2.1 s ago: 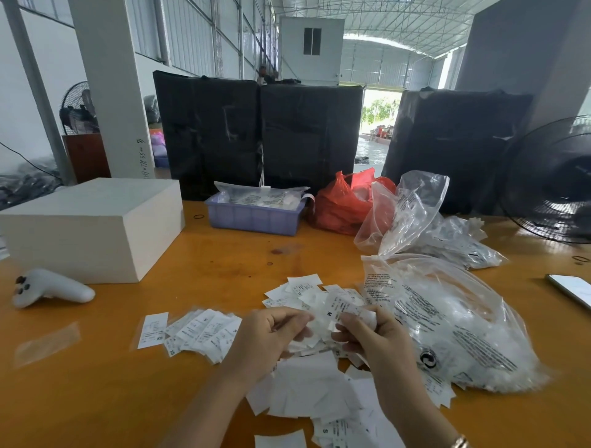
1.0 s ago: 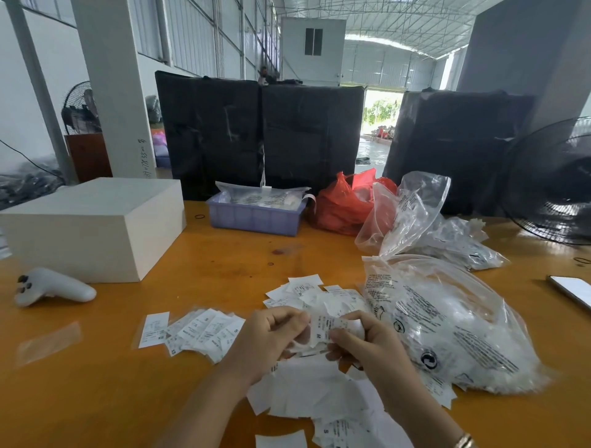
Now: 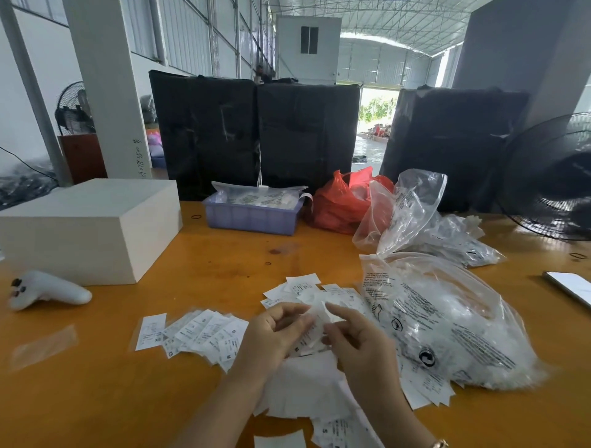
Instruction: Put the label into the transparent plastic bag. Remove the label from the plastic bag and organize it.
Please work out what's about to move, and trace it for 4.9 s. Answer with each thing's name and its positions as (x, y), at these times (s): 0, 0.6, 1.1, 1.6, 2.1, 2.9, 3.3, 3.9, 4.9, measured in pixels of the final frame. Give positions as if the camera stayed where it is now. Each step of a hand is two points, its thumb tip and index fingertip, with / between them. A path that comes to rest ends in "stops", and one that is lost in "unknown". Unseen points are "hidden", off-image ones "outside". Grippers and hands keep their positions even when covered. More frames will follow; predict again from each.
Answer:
white printed label: (312, 331) (256, 341) (242, 341) (228, 341) (228, 341) hidden hidden hidden hidden
small transparent plastic sleeve: (310, 332) (256, 341) (242, 341) (228, 341) (228, 341) hidden hidden hidden hidden
small transparent plastic sleeve: hidden hidden hidden (326, 322) (315, 330) (276, 317) (278, 315) (278, 314) (285, 316)
left hand: (313, 313)/(312, 308) (255, 308)/(263, 303) (265, 305)/(264, 299) (310, 311)/(320, 312) (297, 319)/(298, 323) (274, 302)/(278, 300) (274, 301)/(278, 301) (273, 301)/(278, 299) (282, 306)/(287, 304)
right hand: (324, 327)/(321, 307) (397, 290)/(387, 275) (423, 316)/(411, 288) (343, 315)/(342, 297) (336, 324)/(333, 310) (318, 357)/(319, 341) (324, 356)/(324, 355) (330, 351)/(327, 328) (321, 316)/(321, 322)

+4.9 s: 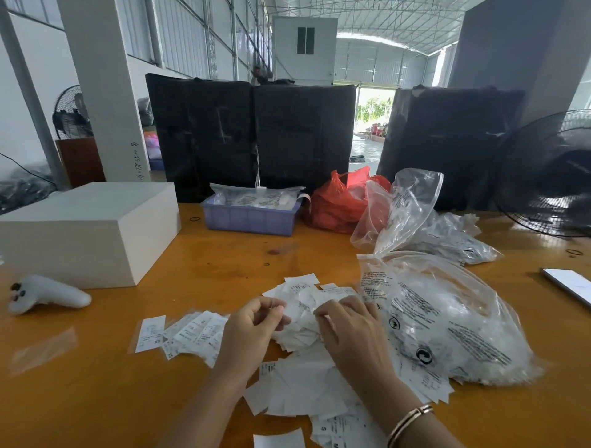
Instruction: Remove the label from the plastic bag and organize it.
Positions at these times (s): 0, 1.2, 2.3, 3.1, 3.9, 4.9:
small transparent plastic sleeve: (283, 316) (302, 325) (314, 330) (310, 324) (299, 327) (251, 336)
white printed label: hidden (356, 303) (350, 315) (353, 308) (302, 327) (252, 336)
left hand: (279, 306)/(285, 304) (301, 312)/(305, 313) (320, 326)/(318, 315) (311, 316)/(304, 312) (312, 315)/(308, 312) (272, 311)/(267, 289)
right hand: (318, 315)/(319, 321) (345, 305)/(343, 296) (335, 311)/(342, 304) (340, 310)/(341, 307) (315, 326)/(317, 334) (334, 373)/(335, 376)

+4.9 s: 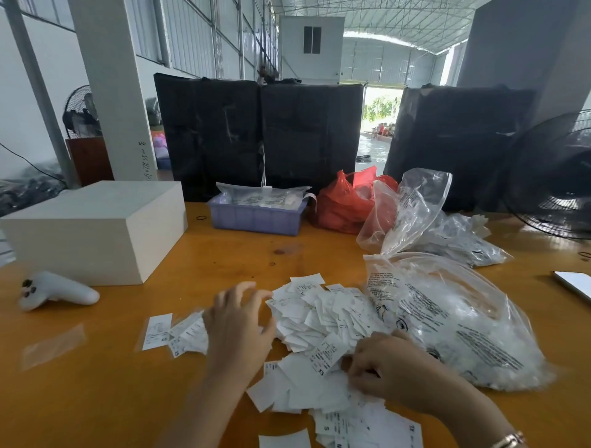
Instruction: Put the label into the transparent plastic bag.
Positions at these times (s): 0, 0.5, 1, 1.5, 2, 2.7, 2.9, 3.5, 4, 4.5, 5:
small transparent plastic sleeve: (257, 335) (234, 339) hidden hidden hidden hidden hidden hidden hidden hidden hidden
white printed label: (258, 335) (234, 339) hidden hidden hidden hidden hidden hidden hidden hidden hidden
small transparent plastic sleeve: hidden (337, 331) (300, 314) (282, 300) (308, 319) (300, 325) stops
white printed label: hidden hidden hidden hidden hidden hidden hidden hidden hidden (350, 313) (332, 314)
left hand: (278, 311)/(274, 289) (314, 313)/(330, 323) (292, 303)/(298, 303) (280, 298)/(290, 295) (303, 311)/(311, 311) (295, 313)/(301, 311) (298, 314)/(300, 313) (298, 313)/(299, 314) (299, 312)/(301, 314) (302, 312)/(302, 311) (288, 308)/(298, 307)
right hand: (340, 375)/(341, 378) (349, 333)/(355, 344) (326, 329)/(319, 331) (320, 340)/(300, 335) (352, 318)/(330, 312) (326, 333)/(325, 315) (331, 326)/(334, 299) (344, 323)/(346, 304) (346, 314)/(339, 308) (338, 309)/(341, 317) (339, 313)/(330, 314)

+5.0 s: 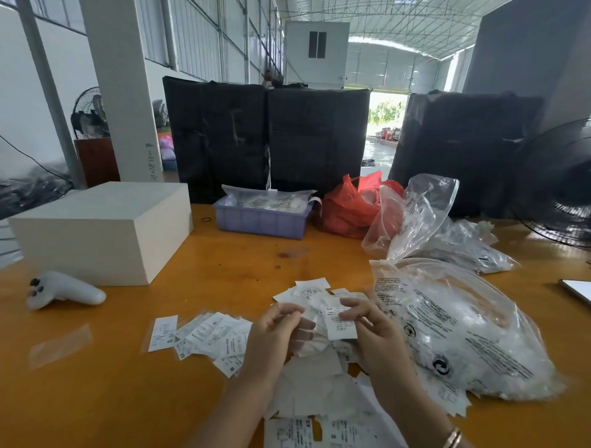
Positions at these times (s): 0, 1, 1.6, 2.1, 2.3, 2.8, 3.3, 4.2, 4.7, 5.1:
small transparent plastic sleeve: (307, 328) (316, 328) (320, 340) (305, 318) (305, 318) (307, 318) (308, 319) (304, 316) (306, 318) (308, 318)
white printed label: (339, 320) (330, 324) (334, 338) (338, 317) (344, 308) (335, 319) (341, 315) (338, 320) (331, 322) (343, 312)
left hand: (295, 312)/(305, 312) (314, 315)/(314, 303) (327, 325)/(325, 332) (299, 301)/(306, 306) (300, 302)/(306, 309) (301, 305)/(304, 311) (300, 305)/(307, 315) (293, 302)/(300, 311) (297, 303)/(303, 313) (300, 305)/(305, 315)
right hand: (346, 319)/(338, 320) (323, 324)/(321, 335) (330, 325)/(326, 342) (340, 320)/(340, 311) (349, 319)/(354, 315) (342, 323)/(344, 321) (350, 318)/(351, 319) (346, 323)/(347, 323) (339, 325)/(341, 326) (352, 317)/(352, 319)

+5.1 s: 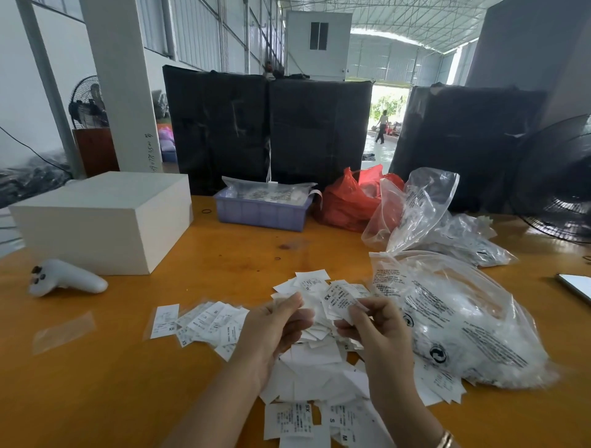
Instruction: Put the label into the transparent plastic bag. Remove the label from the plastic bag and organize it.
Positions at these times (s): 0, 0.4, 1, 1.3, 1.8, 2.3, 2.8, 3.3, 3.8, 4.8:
small transparent plastic sleeve: (308, 307) (310, 308) (311, 314) (310, 310) (310, 312) (264, 317) (233, 324) stops
white printed label: (343, 300) (331, 309) (316, 313) (310, 309) (308, 312) (264, 317) (233, 324) stops
left hand: (301, 294)/(305, 304) (303, 294)/(307, 301) (319, 308)/(322, 302) (325, 311)/(326, 309) (323, 310)/(316, 304) (275, 320)/(253, 282) (316, 328)/(321, 310) (319, 333)/(324, 317) (320, 332)/(325, 319) (301, 297)/(308, 302)
right hand: (351, 306)/(352, 308) (342, 313)/(345, 313) (328, 317)/(335, 307) (323, 322)/(323, 323) (325, 320)/(322, 320) (353, 309)/(341, 304) (382, 302)/(378, 286) (417, 310)/(408, 284) (422, 306)/(411, 279) (333, 329)/(329, 295)

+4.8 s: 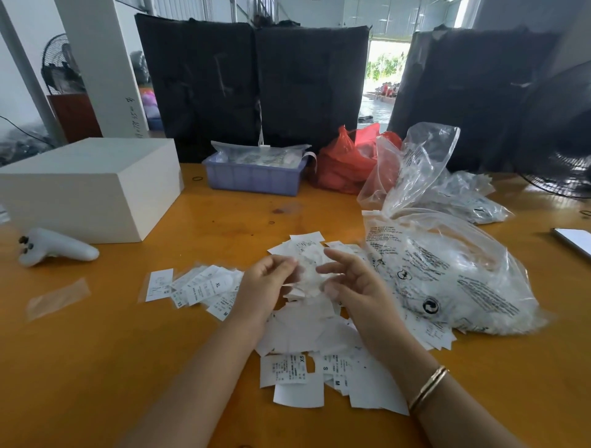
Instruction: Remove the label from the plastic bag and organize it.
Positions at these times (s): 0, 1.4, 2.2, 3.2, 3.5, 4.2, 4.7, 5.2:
white printed label: hidden hidden hidden (323, 286) (335, 278) (352, 272) (350, 272) (333, 284)
left hand: (293, 257)/(300, 261) (302, 258)/(316, 266) (294, 255)/(296, 260) (287, 257)/(289, 259) (299, 255)/(302, 259) (296, 252)/(307, 256) (302, 261)/(306, 261) (307, 265)/(312, 270)
right hand: (326, 286)/(321, 252) (333, 270)/(320, 273) (330, 290)/(309, 268) (316, 271)/(308, 277) (355, 256)/(344, 257) (352, 263)/(347, 252) (339, 262)/(336, 256) (326, 276)/(322, 265)

